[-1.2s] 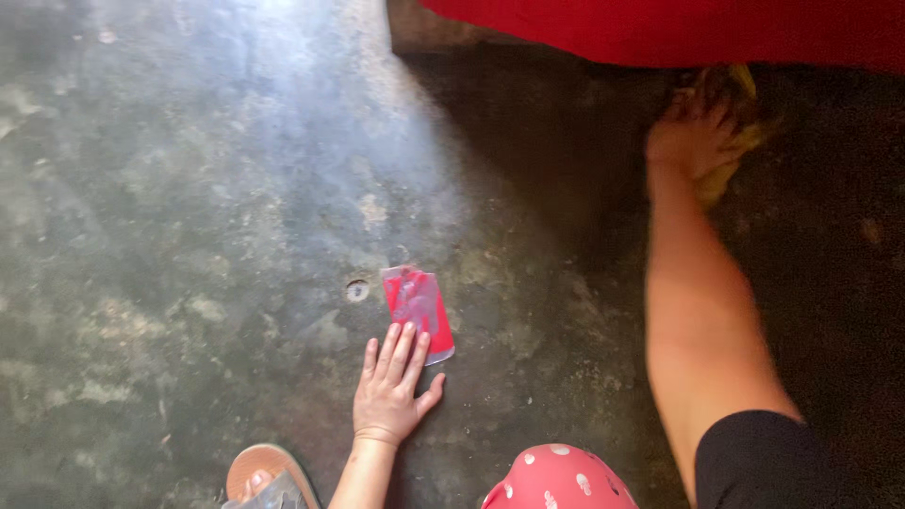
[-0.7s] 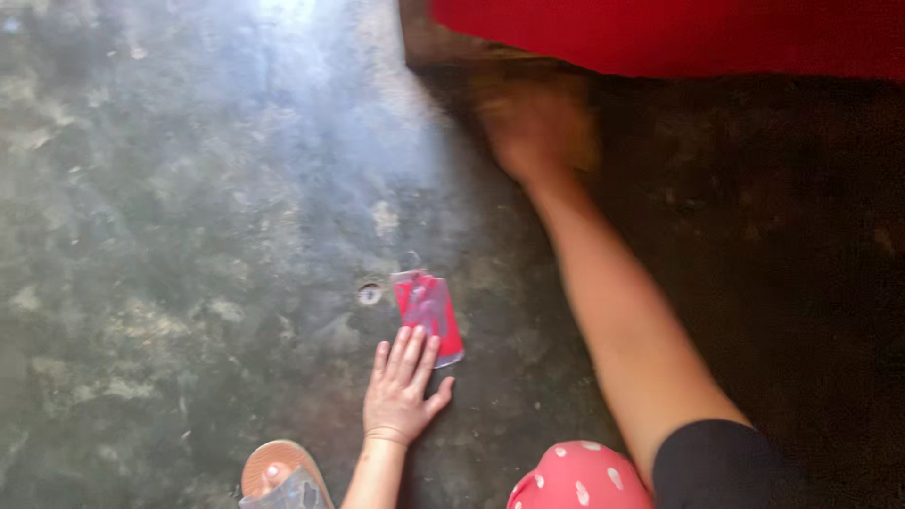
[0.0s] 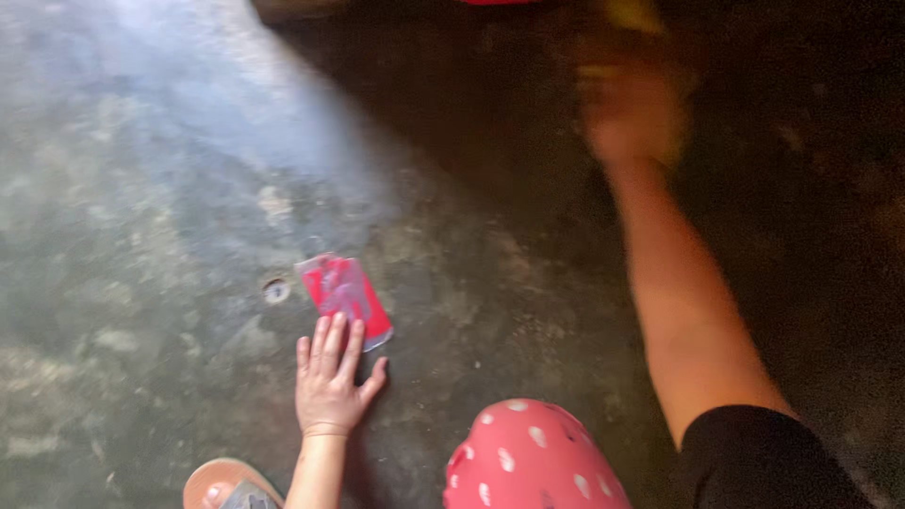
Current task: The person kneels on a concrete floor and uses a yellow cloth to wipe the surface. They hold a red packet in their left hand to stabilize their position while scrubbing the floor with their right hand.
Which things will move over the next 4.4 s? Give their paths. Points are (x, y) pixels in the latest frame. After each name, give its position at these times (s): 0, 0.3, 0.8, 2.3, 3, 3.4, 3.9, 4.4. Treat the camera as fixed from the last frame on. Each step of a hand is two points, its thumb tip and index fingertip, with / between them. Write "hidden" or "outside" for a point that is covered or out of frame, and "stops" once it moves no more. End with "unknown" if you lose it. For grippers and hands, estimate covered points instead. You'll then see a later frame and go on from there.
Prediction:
yellow cloth: (636, 85) (577, 175) (624, 216) (674, 330) (660, 287) (680, 299) (814, 366) (824, 323)
red plastic packet: (345, 301) (343, 301) (337, 294) (628, 287) (624, 302) (622, 310) (536, 233) (528, 232)
left hand: (381, 361)/(358, 322) (382, 361)/(360, 322) (377, 358)/(357, 320) (605, 385)/(628, 314) (603, 384)/(632, 312) (602, 381)/(634, 308) (547, 358)/(555, 255) (523, 360)/(539, 257)
right hand: (584, 95)/(595, 95) (521, 232)/(527, 207) (596, 252)/(608, 228) (662, 328)/(673, 316) (657, 289)/(669, 272) (664, 293)/(675, 275) (743, 343)/(796, 332) (782, 301)/(806, 295)

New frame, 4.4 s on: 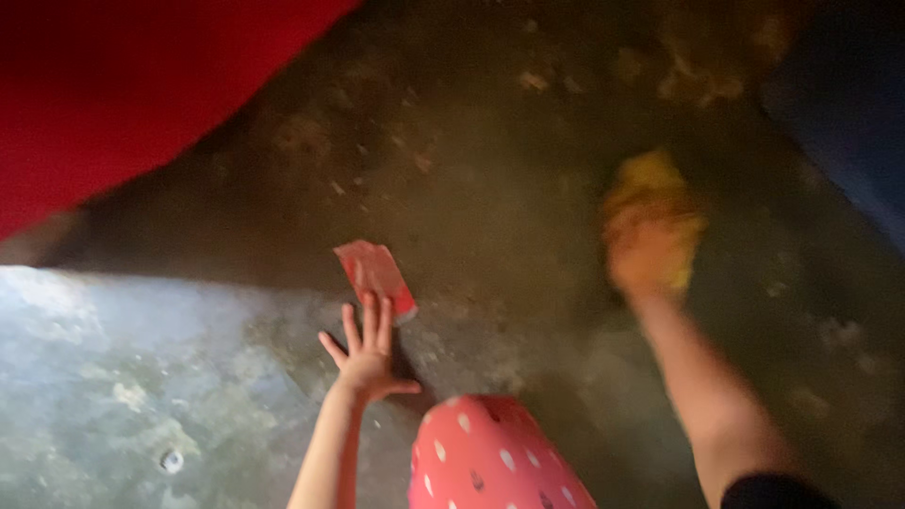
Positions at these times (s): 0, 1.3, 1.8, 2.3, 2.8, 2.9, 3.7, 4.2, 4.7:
yellow cloth: (653, 219) (745, 262) (566, 286) (415, 416) (202, 263) (167, 322) outside outside outside
red plastic packet: (376, 280) (372, 280) (378, 274) (202, 391) outside stops
left hand: (415, 397)/(383, 303) (414, 394)/(384, 298) (411, 396)/(382, 300) (245, 453)/(202, 414) outside outside outside outside outside
right hand: (610, 220)/(630, 201) (679, 229)/(702, 216) (537, 315)/(529, 292) (413, 419)/(391, 411) (178, 313)/(173, 270) (157, 378)/(142, 336) outside outside outside

